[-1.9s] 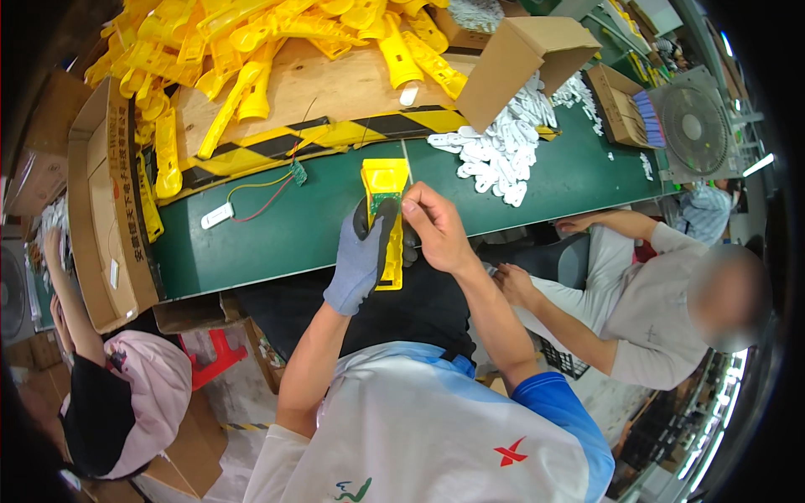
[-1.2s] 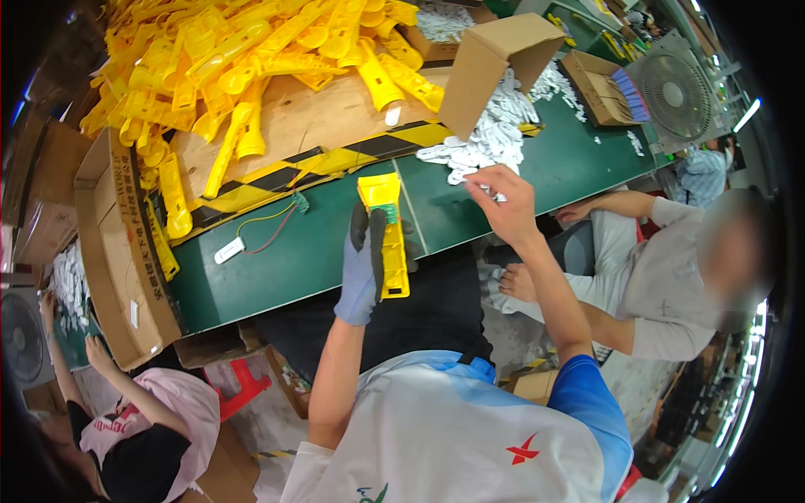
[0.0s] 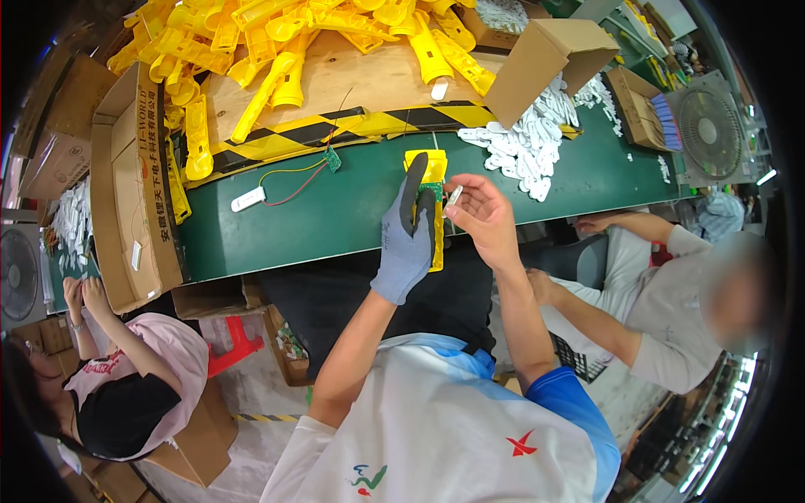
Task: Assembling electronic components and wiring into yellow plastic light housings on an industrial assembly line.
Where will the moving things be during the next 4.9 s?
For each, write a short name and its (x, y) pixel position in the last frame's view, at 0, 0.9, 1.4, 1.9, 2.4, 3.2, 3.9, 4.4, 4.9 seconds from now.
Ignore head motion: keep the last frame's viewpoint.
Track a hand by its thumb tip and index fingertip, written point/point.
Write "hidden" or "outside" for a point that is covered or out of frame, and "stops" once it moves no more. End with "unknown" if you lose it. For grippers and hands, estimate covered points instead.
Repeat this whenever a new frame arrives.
yellow light housing with circuit board: (434, 211) (434, 212) (438, 215) (433, 216) (434, 216) (419, 238) (429, 195) (431, 200) (434, 202)
small white oval plastic piece: (454, 197) (442, 197) (447, 203) (443, 198) (445, 197) (426, 220) (440, 168) (434, 173) (439, 178)
left hand: (427, 203)/(416, 165) (430, 209)/(427, 190) (429, 214)/(431, 195) (428, 206)/(426, 191) (430, 205)/(425, 182) (407, 232)/(387, 173) (422, 181)/(415, 159) (422, 186)/(417, 168) (425, 191)/(423, 175)
right hand: (449, 212)/(453, 182) (443, 214)/(441, 184) (447, 219)/(444, 192) (445, 214)/(440, 187) (446, 217)/(445, 190) (449, 241)/(432, 259) (444, 185)/(441, 171) (439, 186)/(437, 171) (443, 192)/(442, 174)

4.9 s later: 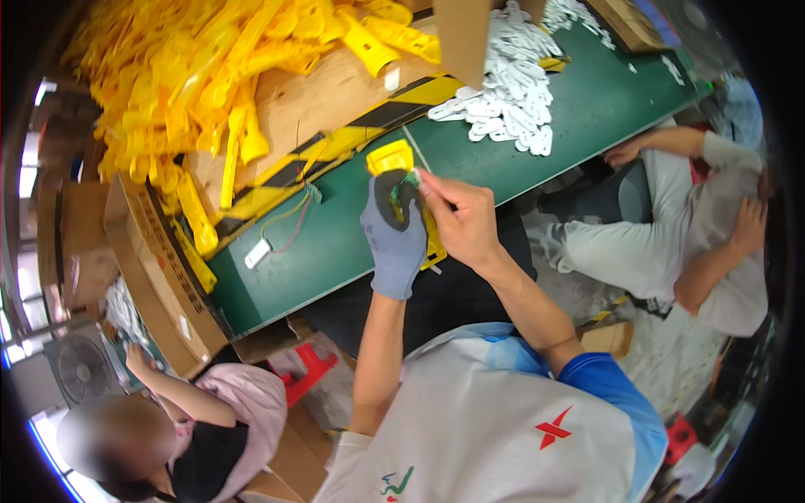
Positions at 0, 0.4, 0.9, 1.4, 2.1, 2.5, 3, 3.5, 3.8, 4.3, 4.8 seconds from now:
yellow light housing with circuit board: (419, 205) (425, 210) (413, 211) (360, 221) (391, 234) (572, 152) (650, 200) stops
small white oval plastic piece: (416, 177) (422, 182) (412, 180) (357, 193) (392, 203) hidden hidden hidden hidden hidden hidden
green circuit board with wires and battery: (313, 194) (313, 194) (313, 194) (313, 194) (313, 194) (313, 194) (313, 194) (311, 201) (328, 208) (357, 227) (398, 242)
yellow plastic light housing: (233, 157) (233, 157) (233, 157) (233, 157) (233, 157) (233, 157) (233, 157) (233, 157) (231, 150) (271, 218) (383, 209)
left hand: (409, 194)/(400, 179) (412, 196)/(404, 186) (408, 194)/(403, 185) (346, 205)/(312, 192) (368, 217)/(359, 188) (366, 236)/(314, 195) (294, 265)/(276, 256) (286, 254)/(253, 240) (241, 179)/(207, 164) (283, 245)/(260, 220) (362, 219)/(367, 190)
right hand: (425, 190)/(419, 172) (429, 195)/(423, 180) (422, 196)/(414, 172) (398, 221)/(392, 188) (431, 232)/(420, 254) (596, 178)/(575, 173) (614, 99)/(615, 95) (318, 201)/(321, 190) (341, 206)/(338, 196) (377, 233)/(373, 218) (412, 244)/(410, 230)

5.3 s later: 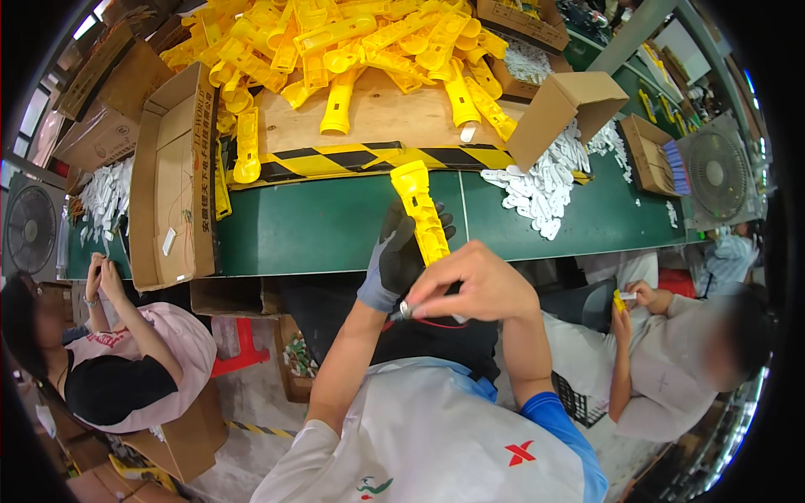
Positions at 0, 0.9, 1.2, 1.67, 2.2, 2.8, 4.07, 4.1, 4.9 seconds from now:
green circuit board with wires and battery: (401, 313) (435, 209) (439, 208) (435, 210) (434, 214) (433, 214) (444, 217) stops
yellow plastic light housing: (421, 214) (434, 226) (436, 227) (436, 229) (436, 232) (436, 236) (440, 237) (439, 237) (441, 229)
left hand: (408, 219)/(418, 196) (416, 213)/(432, 209) (422, 213)/(435, 209) (426, 216)/(429, 216) (426, 224)/(428, 218) (426, 221)/(429, 220) (434, 211)/(439, 213) (434, 211)/(439, 213) (434, 221)/(424, 203)
right hand: (425, 307)/(419, 294) (446, 211)/(446, 206) (449, 209)/(449, 205) (448, 214)/(447, 217) (449, 213)/(452, 226) (447, 215)/(451, 227) (524, 199)/(521, 191) (523, 198)/(521, 190) (467, 219)/(468, 208)

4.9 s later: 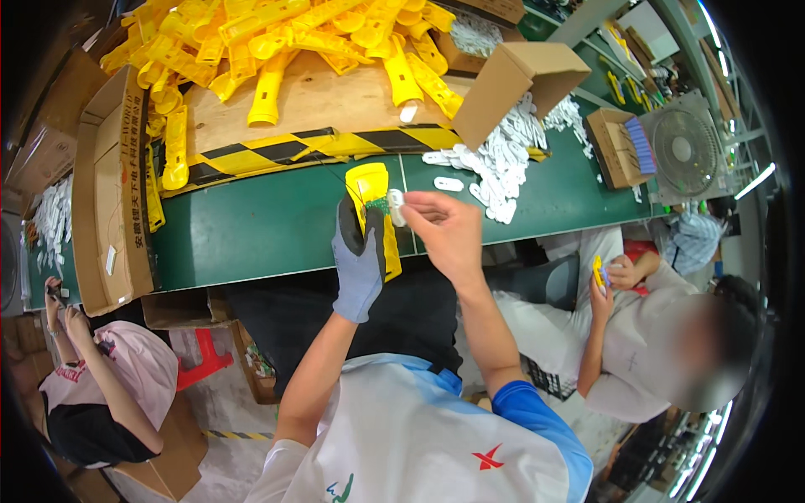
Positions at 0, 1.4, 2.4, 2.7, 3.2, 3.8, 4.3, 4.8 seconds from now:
small white oval plastic piece: (396, 207) (392, 206) (396, 209) (396, 209) (396, 206) (396, 201) (401, 198) (410, 197)
left hand: (374, 214)/(362, 195) (378, 217)/(377, 199) (385, 212)/(377, 188) (387, 217)/(377, 193) (387, 212)/(372, 194) (379, 202)/(372, 188) (388, 205)/(376, 193) (392, 209)/(381, 194)
right hand: (409, 209)/(411, 197) (394, 224)/(390, 195) (394, 226)/(395, 197) (396, 226)/(398, 196) (399, 226)/(399, 199) (398, 219)/(400, 197) (406, 215)/(403, 195) (411, 222)/(413, 196)

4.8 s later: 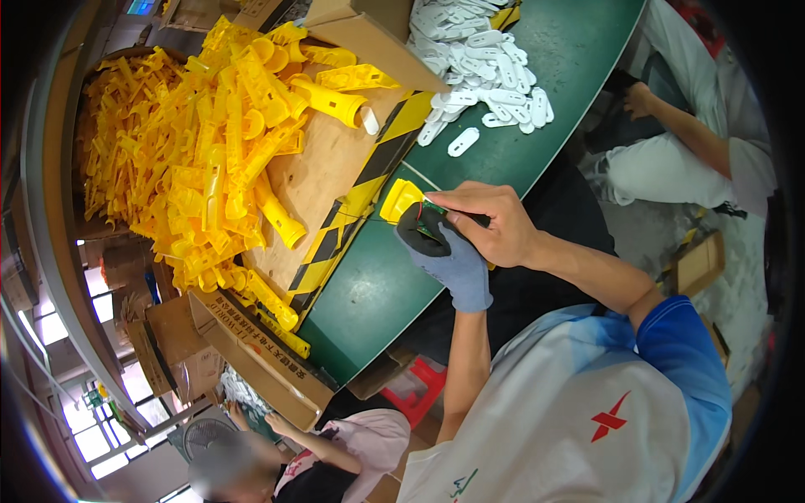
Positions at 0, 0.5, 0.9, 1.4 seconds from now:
green circuit board with wires and battery: (431, 209) (387, 240) (410, 254) outside
yellow plastic light housing: (443, 223) (403, 252) (426, 262) (548, 10)
small white oval plastic piece: (433, 201) (391, 230) (417, 239) hidden
left hand: (435, 215)/(418, 211) (375, 251)/(355, 232) (399, 271)/(374, 238) (454, 278)/(436, 249)
right hand: (455, 217)/(432, 200) (436, 263)/(429, 251) (458, 311)/(460, 280) (563, 39)/(576, 22)

